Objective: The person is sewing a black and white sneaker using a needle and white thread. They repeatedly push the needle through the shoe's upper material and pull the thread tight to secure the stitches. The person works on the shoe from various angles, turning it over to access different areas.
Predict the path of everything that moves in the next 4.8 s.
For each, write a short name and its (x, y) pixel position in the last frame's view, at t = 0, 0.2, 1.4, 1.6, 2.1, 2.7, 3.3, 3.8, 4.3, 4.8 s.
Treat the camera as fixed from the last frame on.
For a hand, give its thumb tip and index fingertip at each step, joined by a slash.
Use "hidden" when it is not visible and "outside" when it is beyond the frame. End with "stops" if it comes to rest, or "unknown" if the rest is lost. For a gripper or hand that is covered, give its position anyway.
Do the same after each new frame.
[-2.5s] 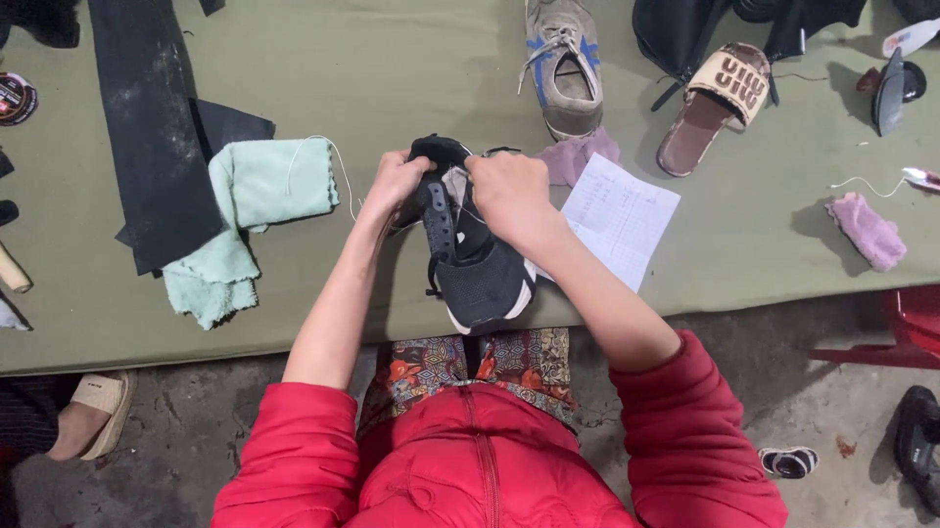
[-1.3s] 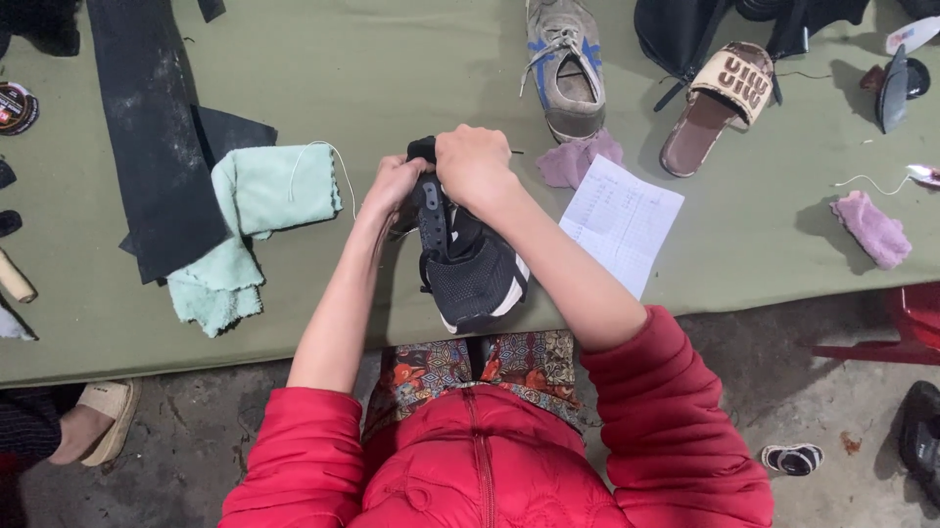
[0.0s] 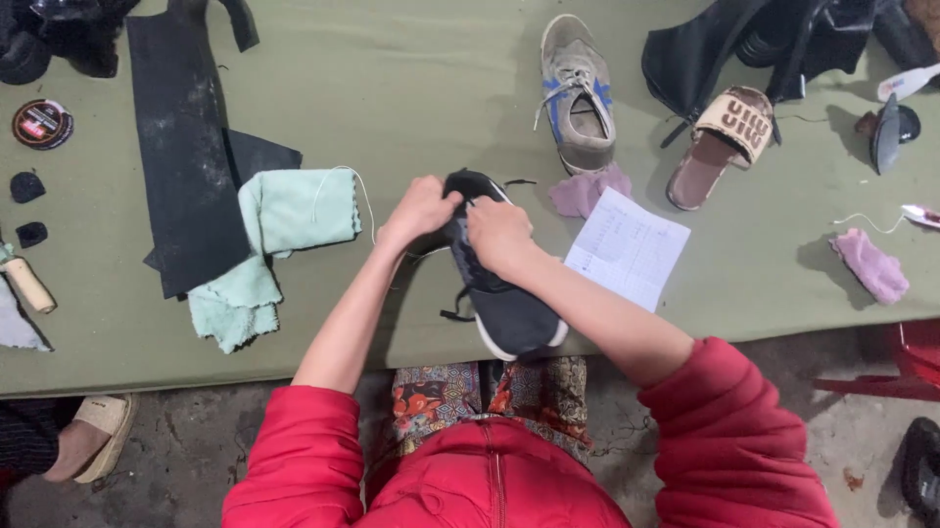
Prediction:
black and white sneaker: (499, 271) (508, 274) (507, 284) (504, 281) (502, 270) (488, 234) (503, 233) (485, 221) (491, 264) (494, 266)
white sewing thread: hidden hidden (389, 244) (389, 244) (389, 244) (389, 244) (462, 220) (396, 279) stops
left hand: (458, 195)/(448, 201) (460, 201)/(451, 214) (465, 224)/(462, 208) (463, 219)/(460, 206) (463, 220)/(454, 213) (489, 279)/(441, 210) (508, 250)/(461, 173) (496, 198)/(453, 133) (482, 203)/(471, 172) (461, 204)/(448, 185)
right hand: (480, 221)/(485, 231) (481, 222)/(495, 224) (480, 237)/(492, 234) (485, 221)/(481, 243) (473, 230)/(488, 225) (475, 251)/(488, 250) (482, 254)/(486, 260) (474, 245)/(475, 255) (477, 238)/(482, 250) (484, 244)/(488, 254)

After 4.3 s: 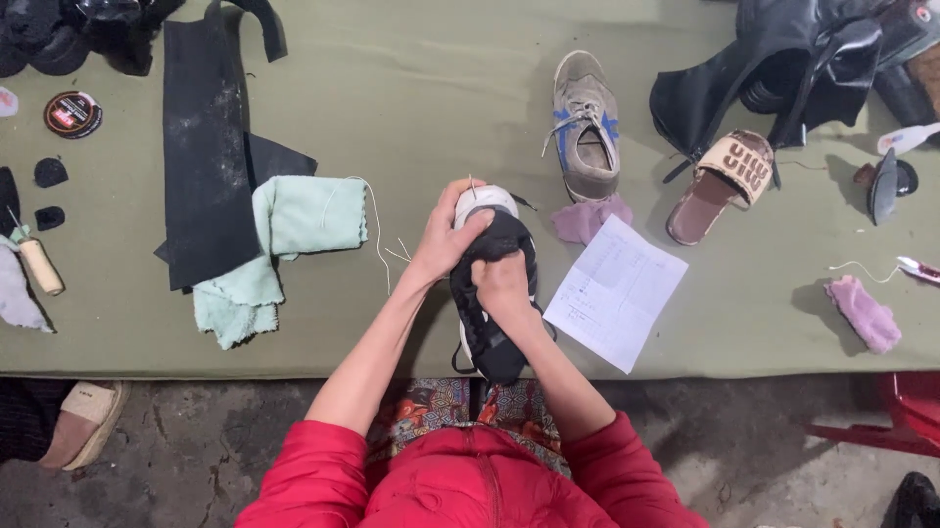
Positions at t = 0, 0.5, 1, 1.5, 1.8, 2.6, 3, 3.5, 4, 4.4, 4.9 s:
black and white sneaker: (493, 276) (496, 279) (495, 283) (493, 282) (491, 283) (490, 291) stops
white sewing thread: (399, 254) (399, 254) (439, 299) (440, 288) (441, 292) (436, 284) (428, 274) (424, 271) (423, 271) (416, 264) (420, 262)
left hand: (489, 216)/(481, 185) (468, 215)/(457, 196) (483, 212)/(467, 194) (466, 210)/(465, 198) (457, 213)/(455, 214) (453, 220)/(450, 219) (437, 205)/(441, 208) (438, 208)/(442, 205) (443, 201)/(446, 202) (442, 192)/(434, 199) (451, 198)/(441, 201)
right hand: (481, 251)/(485, 263) (488, 257)/(491, 267) (480, 253)/(494, 269) (483, 252)/(490, 277) (478, 260)/(488, 274) (473, 262)/(486, 286) (472, 264)/(485, 289) (471, 268)/(482, 292) (477, 279)/(489, 301) (474, 272)/(485, 294) (478, 265)/(486, 290)

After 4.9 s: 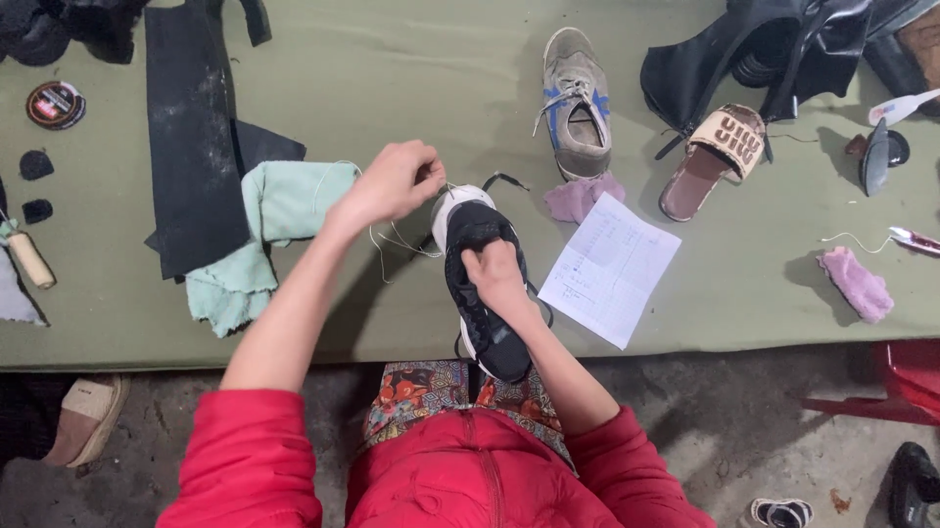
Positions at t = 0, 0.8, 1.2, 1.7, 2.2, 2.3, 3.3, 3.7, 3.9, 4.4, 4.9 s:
black and white sneaker: (485, 282) (490, 281) (487, 283) (486, 286) (488, 285) (488, 285) (485, 286) (488, 287) (488, 288) (475, 272) (464, 279)
wooden-handled stitching awl: hidden hidden hidden hidden hidden hidden (479, 250) (483, 246) (486, 250) (498, 266) (479, 273)
white sewing thread: (413, 246) (443, 250) (397, 239) (397, 239) (397, 239) (397, 239) (397, 239) (397, 239) (397, 239) (480, 291) (465, 299)
left hand: (441, 181)/(432, 184) (441, 199)/(450, 189) (487, 230)/(452, 194) (461, 219)/(449, 199) (460, 220)/(451, 201) (457, 223)/(449, 202) (458, 222)/(451, 202) (459, 215)/(450, 205) (460, 216)/(459, 204) (443, 203)/(444, 184) (441, 215)/(432, 207)
right hand: (471, 249)/(479, 274) (474, 243)/(485, 268) (468, 235)/(464, 243) (463, 234)/(476, 237) (467, 227)/(465, 239) (463, 236)/(475, 239) (474, 258)/(489, 264) (479, 243)/(478, 267) (489, 245)/(485, 274) (499, 269)/(493, 299) (472, 284)/(488, 288)

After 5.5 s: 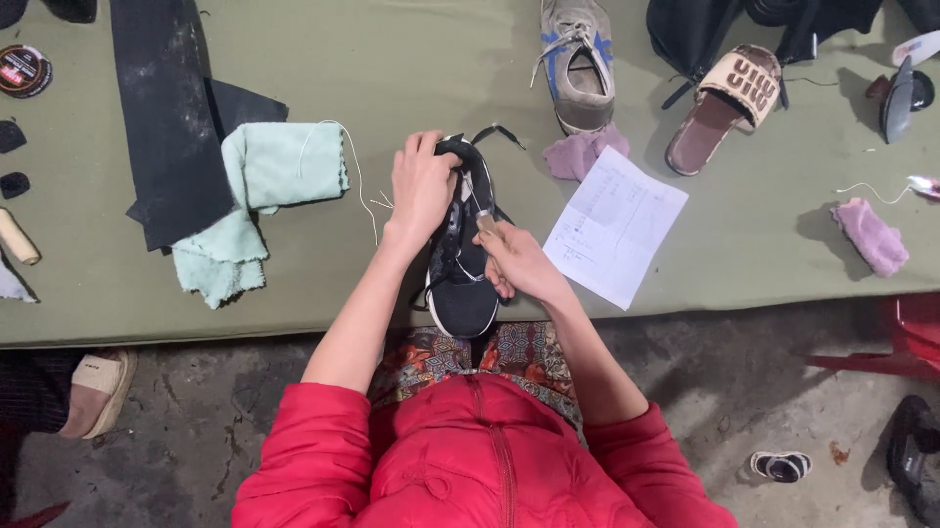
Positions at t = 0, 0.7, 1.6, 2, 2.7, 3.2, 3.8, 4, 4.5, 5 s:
wooden-handled stitching awl: (486, 224) (471, 210) (471, 215) (472, 217) (472, 218) (478, 226) (582, 216) (613, 213) stops
white sewing thread: (464, 268) (459, 267) (459, 267) (459, 267) (459, 267) (459, 267) (459, 267) (459, 267) (430, 190) (419, 192)
left hand: (450, 174)/(457, 169) (447, 178)/(447, 178) (452, 174)/(449, 172) (449, 170)/(446, 169) (445, 169)/(441, 168) (445, 167)/(440, 168) (432, 166)/(429, 166) (418, 169)/(417, 170) (404, 188)/(414, 184) (400, 190)/(407, 178)
right hand: (483, 232)/(478, 247) (466, 213)/(472, 231) (463, 224)/(477, 225) (464, 228)/(477, 230) (465, 229)/(477, 229) (472, 237)/(481, 237) (585, 210)/(597, 187) (454, 215)/(451, 190) (461, 205)/(445, 181) (430, 199)/(439, 189)

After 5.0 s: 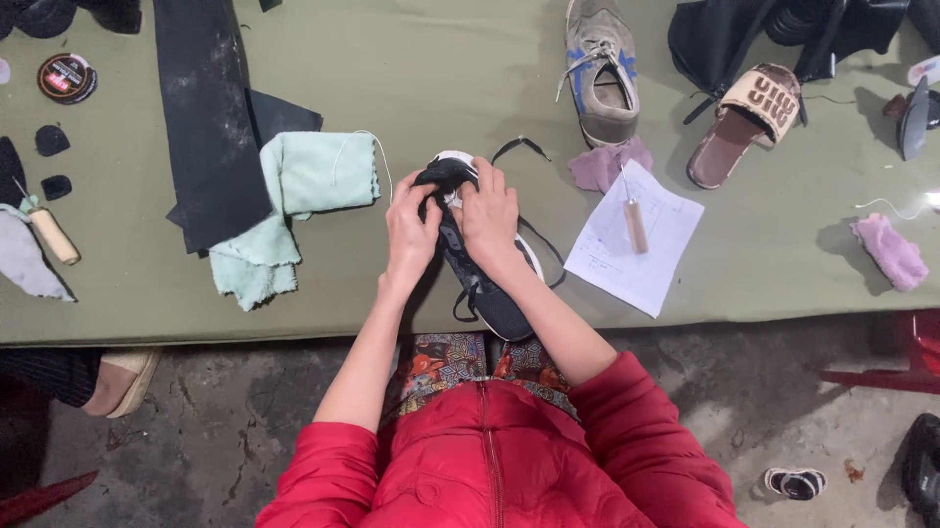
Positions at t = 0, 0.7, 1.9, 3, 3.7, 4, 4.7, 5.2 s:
white sewing thread: (449, 201) (462, 206) (483, 198) (473, 192) stops
left hand: (430, 199)/(437, 187) (439, 208)/(450, 197) (474, 195)/(474, 192) (460, 187)/(466, 187) (468, 191)/(469, 185) stops
right hand: (456, 208)/(465, 198) (478, 204)/(486, 202) (495, 215)/(504, 210) (479, 190)/(482, 188) stops

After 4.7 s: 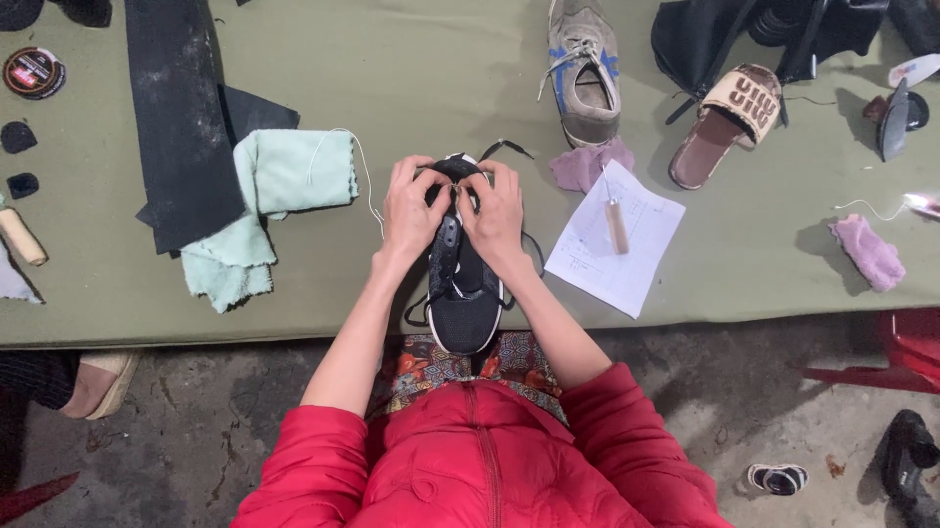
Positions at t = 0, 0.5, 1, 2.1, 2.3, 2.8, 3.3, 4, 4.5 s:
white sewing thread: (455, 191) (456, 191) (455, 191) (457, 190) (458, 191) (457, 189) (452, 199) (440, 206) (440, 212)
left hand: (447, 190)/(443, 187) (450, 194)/(449, 188) (443, 194)/(442, 190) (446, 192)/(445, 188) (448, 191)/(451, 185) (447, 197)/(445, 192) (441, 210)/(441, 202) (431, 214)/(434, 206) (427, 223)/(437, 212)
right hand: (462, 191)/(464, 189) (463, 190)/(463, 188) (463, 190)/(465, 189) (466, 190)/(467, 188) (466, 189)/(468, 187) (468, 187)/(469, 185) (462, 192)/(462, 186) (447, 207)/(451, 205) (444, 214)/(442, 207)

